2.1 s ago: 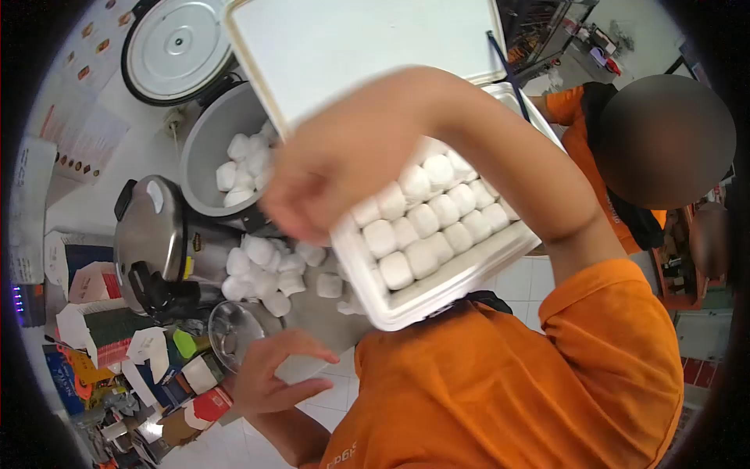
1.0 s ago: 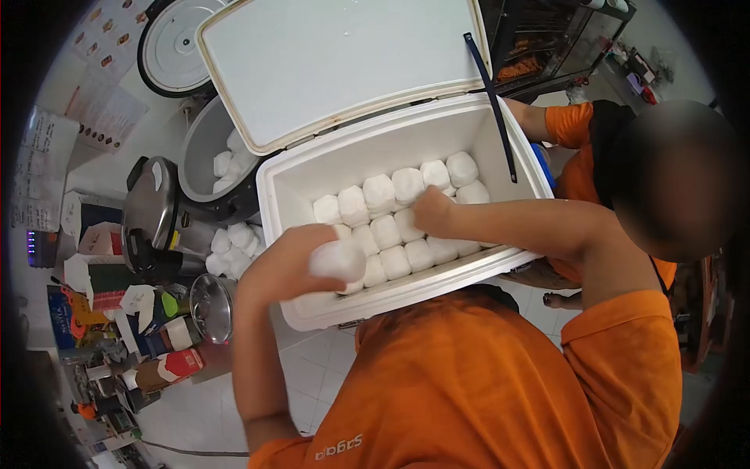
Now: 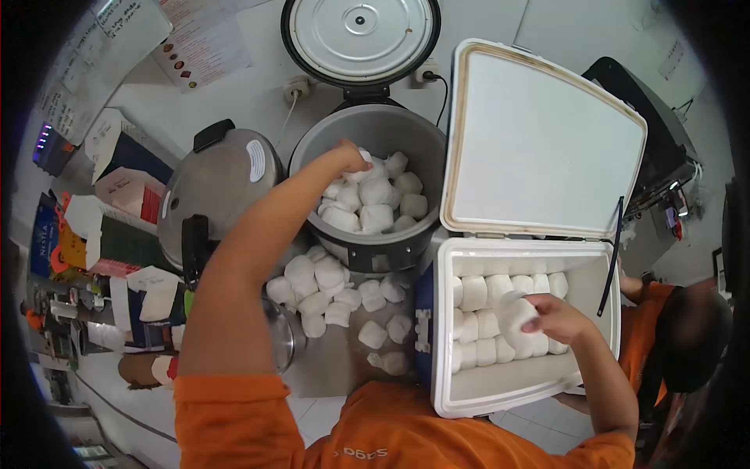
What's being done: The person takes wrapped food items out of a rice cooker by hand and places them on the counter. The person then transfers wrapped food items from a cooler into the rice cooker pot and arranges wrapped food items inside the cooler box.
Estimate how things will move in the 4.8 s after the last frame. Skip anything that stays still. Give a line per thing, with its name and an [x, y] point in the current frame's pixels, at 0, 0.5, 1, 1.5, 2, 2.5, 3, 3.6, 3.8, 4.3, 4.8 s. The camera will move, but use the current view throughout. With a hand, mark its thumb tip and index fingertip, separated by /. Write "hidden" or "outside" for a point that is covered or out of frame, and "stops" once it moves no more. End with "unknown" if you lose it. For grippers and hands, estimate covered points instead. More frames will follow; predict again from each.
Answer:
white wrapped rice portions: [357, 165] [319, 183] hidden hidden hidden hidden hidden hidden hidden hidden hidden
white wrapped rice portions: [517, 319] [344, 191] hidden hidden hidden hidden hidden hidden hidden hidden hidden
white wrapped rice portions: hidden hidden [493, 320] [493, 320] [500, 319] [390, 212] [337, 210] [333, 209] [333, 209] [333, 209] hidden
white wrapped rice portions: hidden hidden [526, 340] [526, 340] [520, 342] [519, 345] [505, 306] [350, 166] [362, 187] hidden hidden
left hand: [366, 172]/[351, 157] [308, 93]/[306, 78] [312, 400]/[327, 366] [495, 338]/[503, 334] [490, 337]/[495, 326] [419, 231]/[400, 180] [334, 214]/[348, 201] [253, 363]/[247, 342] [301, 368]/[299, 347] [487, 416]/[491, 408] [498, 354]/[506, 339]
right hand: [522, 328]/[512, 304] [321, 177]/[336, 180] [344, 262]/[350, 260] [546, 326]/[541, 317] [538, 365]/[529, 341] [534, 364]/[519, 345] [520, 338]/[501, 305] [328, 177]/[339, 171] [337, 176]/[342, 163] [551, 352]/[545, 340] [525, 327]/[523, 322]

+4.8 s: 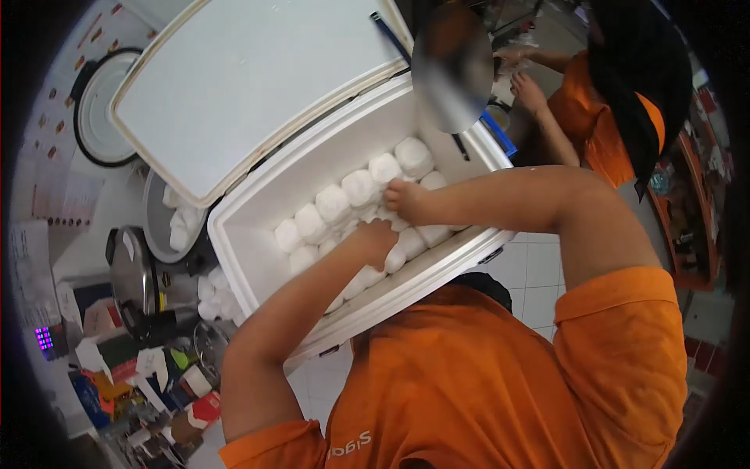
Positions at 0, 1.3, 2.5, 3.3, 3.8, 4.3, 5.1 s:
white wrapped rice portions: [391, 257] [347, 253] [174, 189] [212, 165] hidden hidden hidden
white wrapped rice portions: hidden [411, 223] [161, 173] hidden hidden hidden hidden
white wrapped rice portions: hidden hidden hidden hidden [358, 267] [366, 268] [331, 239]
white wrapped rice portions: hidden hidden hidden hidden [420, 228] [428, 230] [362, 240]
left hand: [380, 266]/[387, 243] [352, 286]/[337, 261] [138, 226]/[139, 218] [176, 191]/[181, 179] [173, 212]/[178, 217] [353, 281]/[359, 278] [293, 277]/[295, 249]
right hand: [411, 217]/[409, 213] [413, 232]/[400, 226] [146, 170]/[164, 167] [69, 253]/[66, 226] [416, 206]/[411, 200] [443, 228]/[439, 222] [378, 250]/[353, 246]

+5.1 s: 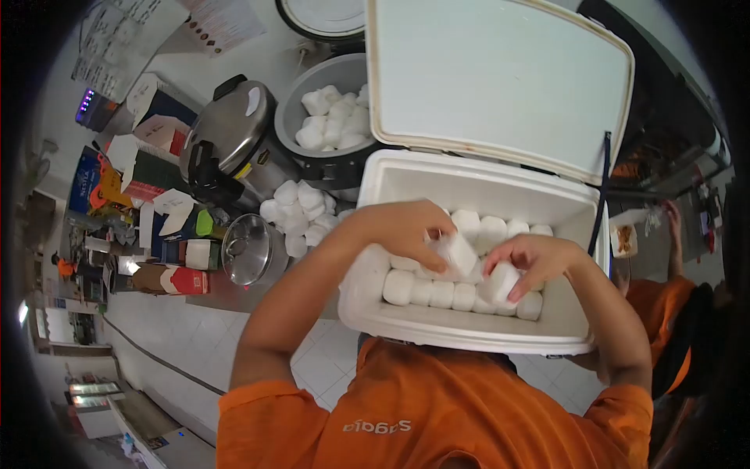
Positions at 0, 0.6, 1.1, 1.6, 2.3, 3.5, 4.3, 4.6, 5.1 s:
white wrapped rice portions: [452, 254] [315, 136] [315, 136] [315, 136] [315, 136] hidden hidden hidden hidden
white wrapped rice portions: [500, 283] [313, 85] [379, 117] hidden hidden hidden hidden hidden hidden
left hand: [434, 267]/[447, 247] [230, 145]/[226, 126] [251, 243]/[253, 232] [256, 250]/[258, 240] [256, 254]/[257, 243] [421, 293]/[421, 290] [436, 272]/[435, 269] [435, 274]/[435, 268] [387, 291]/[403, 286]
right hand: [508, 299]/[487, 280] [309, 70]/[321, 79] [385, 117]/[392, 113] [368, 106]/[374, 93] [312, 104]/[322, 92] [522, 288]/[519, 279] [528, 320]/[530, 304] [524, 316]/[522, 303] [526, 305]/[531, 291]

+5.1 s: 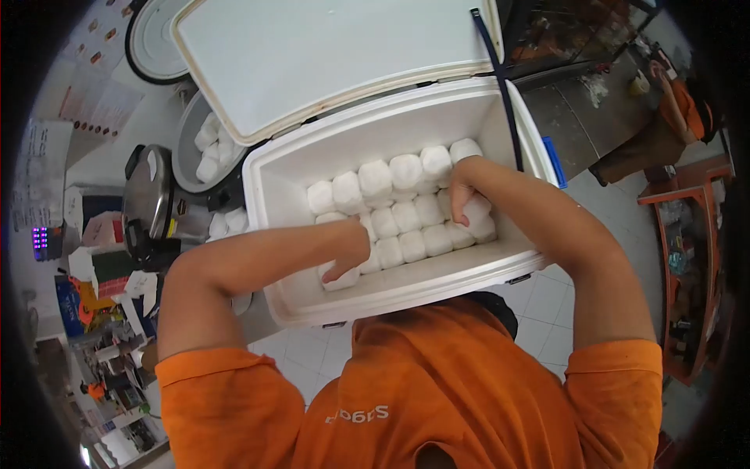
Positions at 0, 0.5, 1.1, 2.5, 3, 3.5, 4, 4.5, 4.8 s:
white wrapped rice portions: [340, 274] [339, 246] [237, 124] hidden hidden hidden hidden hidden hidden
white wrapped rice portions: [475, 212] [456, 228] [189, 189] hidden hidden hidden hidden hidden hidden
white wrapped rice portions: [405, 171] [405, 171] hidden hidden hidden hidden [419, 178] [385, 182] [214, 199]
white wrapped rice portions: [465, 151] [465, 151] [465, 151] [465, 151] [465, 151] [465, 151] [455, 165] [462, 169] [409, 179]
left hand: [319, 277]/[340, 264] [297, 268]/[326, 232] [230, 131]/[232, 122] [185, 309]/[183, 282] [379, 212]/[385, 197] [403, 213]/[403, 186] [399, 216]/[417, 199] [356, 206]/[370, 193] [191, 214]/[221, 169]
right hand: [471, 232]/[478, 213] [456, 244]/[449, 229] [156, 213]/[169, 189] [171, 170]/[172, 157] [435, 179]/[422, 160] [434, 202]/[434, 187] [472, 193]/[462, 178] [471, 211]/[462, 184] [403, 179]/[386, 166]

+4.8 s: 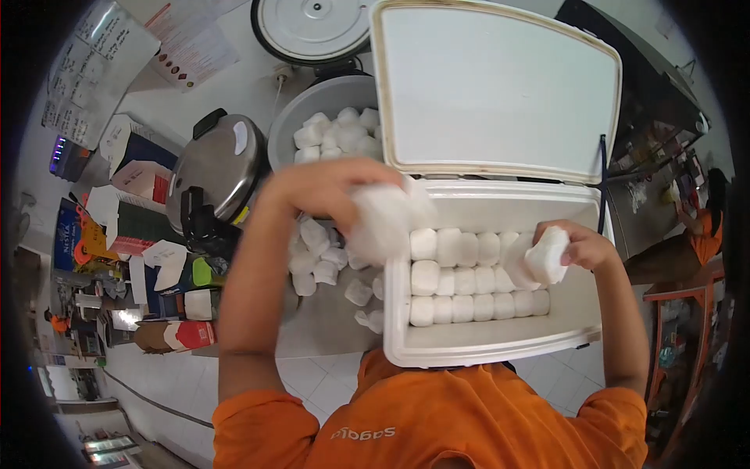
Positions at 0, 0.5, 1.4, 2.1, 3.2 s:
white wrapped rice portions: [388, 220] [307, 136] [299, 147] [299, 147] hidden
white wrapped rice portions: [540, 258] [348, 164] [348, 134] hidden hidden
left hand: [354, 225]/[404, 193] [303, 138]/[309, 136] [220, 268]/[214, 247] [471, 289]/[478, 271] [463, 283]/[473, 260]
right hand: [555, 262]/[532, 244] [334, 151]/[338, 141] [334, 108]/[347, 103] [507, 257]/[499, 239] [532, 296]/[522, 275]

